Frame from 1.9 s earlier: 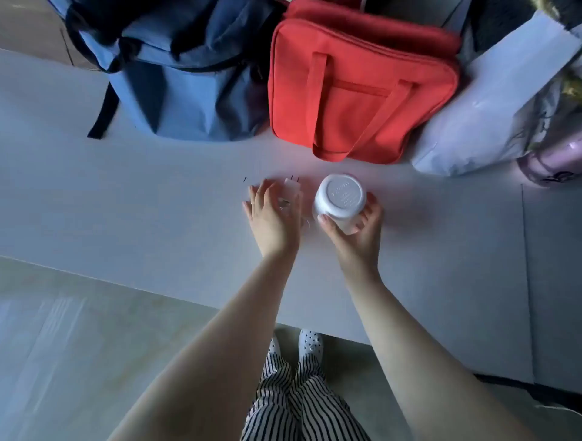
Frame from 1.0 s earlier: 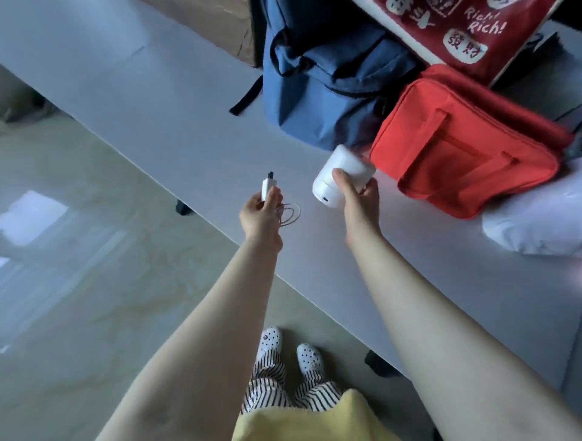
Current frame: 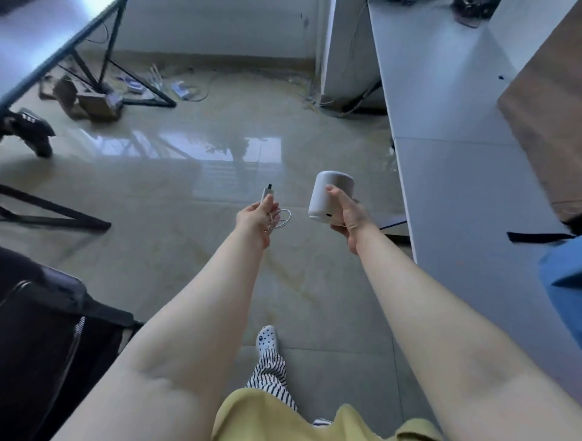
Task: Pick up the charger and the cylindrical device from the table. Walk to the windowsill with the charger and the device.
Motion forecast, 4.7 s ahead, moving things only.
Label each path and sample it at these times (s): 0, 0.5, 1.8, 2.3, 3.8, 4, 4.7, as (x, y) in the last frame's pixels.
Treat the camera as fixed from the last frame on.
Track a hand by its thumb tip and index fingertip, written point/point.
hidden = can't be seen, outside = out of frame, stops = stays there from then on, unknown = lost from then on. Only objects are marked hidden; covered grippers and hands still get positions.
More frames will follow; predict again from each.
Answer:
white charger with cable: (269, 200) (233, 147) (210, 39) (209, 11) outside outside outside
white cylindrical device: (331, 197) (294, 135) (246, 30) (242, 4) outside outside outside
left hand: (272, 197)/(273, 204) (234, 143)/(236, 149) (211, 35)/(213, 40) (210, 9)/(211, 13) outside outside outside
right hand: (327, 187)/(330, 196) (291, 127)/(298, 138) (244, 24)/(249, 36) outside/(246, 14) outside outside outside

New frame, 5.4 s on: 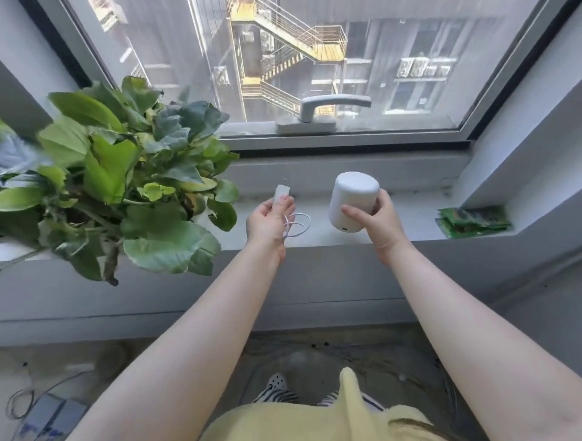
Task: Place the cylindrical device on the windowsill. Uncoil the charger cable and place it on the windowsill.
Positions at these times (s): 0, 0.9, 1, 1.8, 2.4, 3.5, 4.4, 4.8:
white charger with cable: (282, 197) (280, 198) (281, 197) (285, 204) (274, 202) (264, 203) (261, 196) (258, 192)
left hand: (286, 196)/(282, 199) (284, 196)/(284, 201) (285, 195)/(286, 200) (288, 199)/(294, 200) (274, 196)/(288, 196) (261, 197)/(274, 199) (253, 192)/(269, 196) (250, 187)/(270, 186)
right hand: (342, 210)/(356, 191) (337, 216)/(356, 192) (338, 217)/(356, 194) (363, 202)/(378, 181) (305, 212)/(298, 221) (306, 207)/(304, 211) (295, 198)/(289, 206) (279, 231)/(281, 216)

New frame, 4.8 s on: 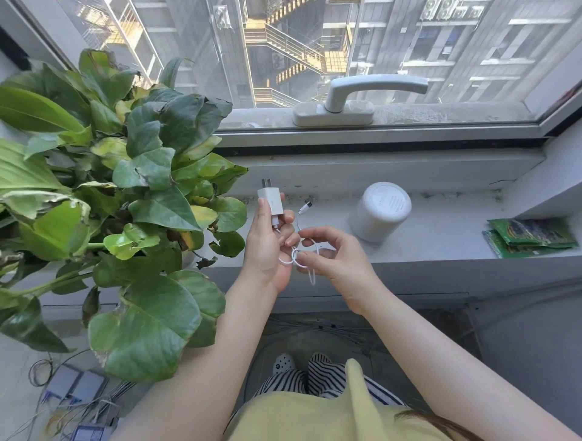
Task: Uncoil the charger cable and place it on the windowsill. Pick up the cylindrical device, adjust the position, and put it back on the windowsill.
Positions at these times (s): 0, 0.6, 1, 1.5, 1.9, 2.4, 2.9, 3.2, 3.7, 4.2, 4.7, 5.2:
white charger with cable: (271, 205) (265, 202) (286, 211) (292, 217) (293, 217) (294, 215) stops
white cylindrical device: (380, 211) (380, 211) (380, 211) (380, 211) (380, 211) (380, 211) (380, 211) (384, 209) (382, 209) (376, 209) (375, 219) (367, 220)
left hand: (261, 198)/(285, 196) (259, 202)/(270, 210) (289, 213)/(284, 211) (302, 220)/(283, 217) (302, 221)/(277, 221) (305, 209)/(284, 210) (381, 228)/(362, 187) (385, 231)/(374, 189) (384, 231)/(373, 190) (379, 232)/(365, 191) (377, 211)/(363, 204) (359, 198)/(353, 223)
right hand: (297, 257)/(299, 237) (326, 238)/(320, 226) (322, 232)/(321, 224) (315, 227)/(313, 220) (314, 231)/(313, 230) (335, 231)/(332, 214) (387, 233)/(401, 186) (382, 235)/(390, 189) (380, 233)/(388, 192) (375, 235)/(380, 192) (384, 216)/(376, 206) (383, 205)/(365, 220)

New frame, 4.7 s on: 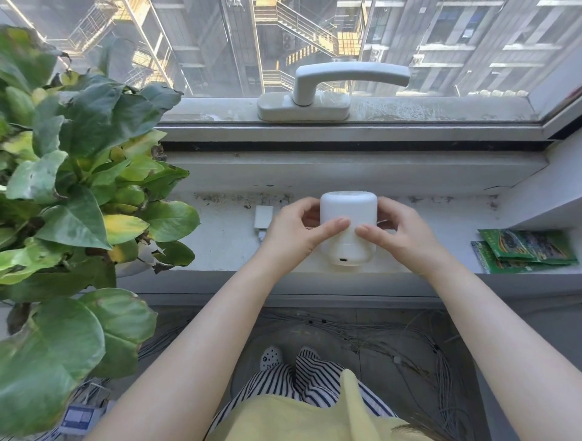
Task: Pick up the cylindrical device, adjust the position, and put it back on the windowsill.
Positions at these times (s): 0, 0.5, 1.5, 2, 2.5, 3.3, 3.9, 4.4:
white cylindrical device: (348, 227) (338, 229) (350, 231) (351, 241) (337, 221) stops
left hand: (347, 220)/(336, 210) (328, 205)/(324, 231) (330, 201)/(322, 205) (352, 227)/(342, 212) (328, 207)/(328, 210) (325, 213)/(326, 211) (323, 208)/(324, 209) (324, 209)/(323, 208)
right hand: (354, 226)/(351, 212) (351, 215)/(337, 228) (364, 244)/(349, 205) (362, 221)/(344, 207) (356, 224)/(342, 211) (358, 213)/(339, 215) stops

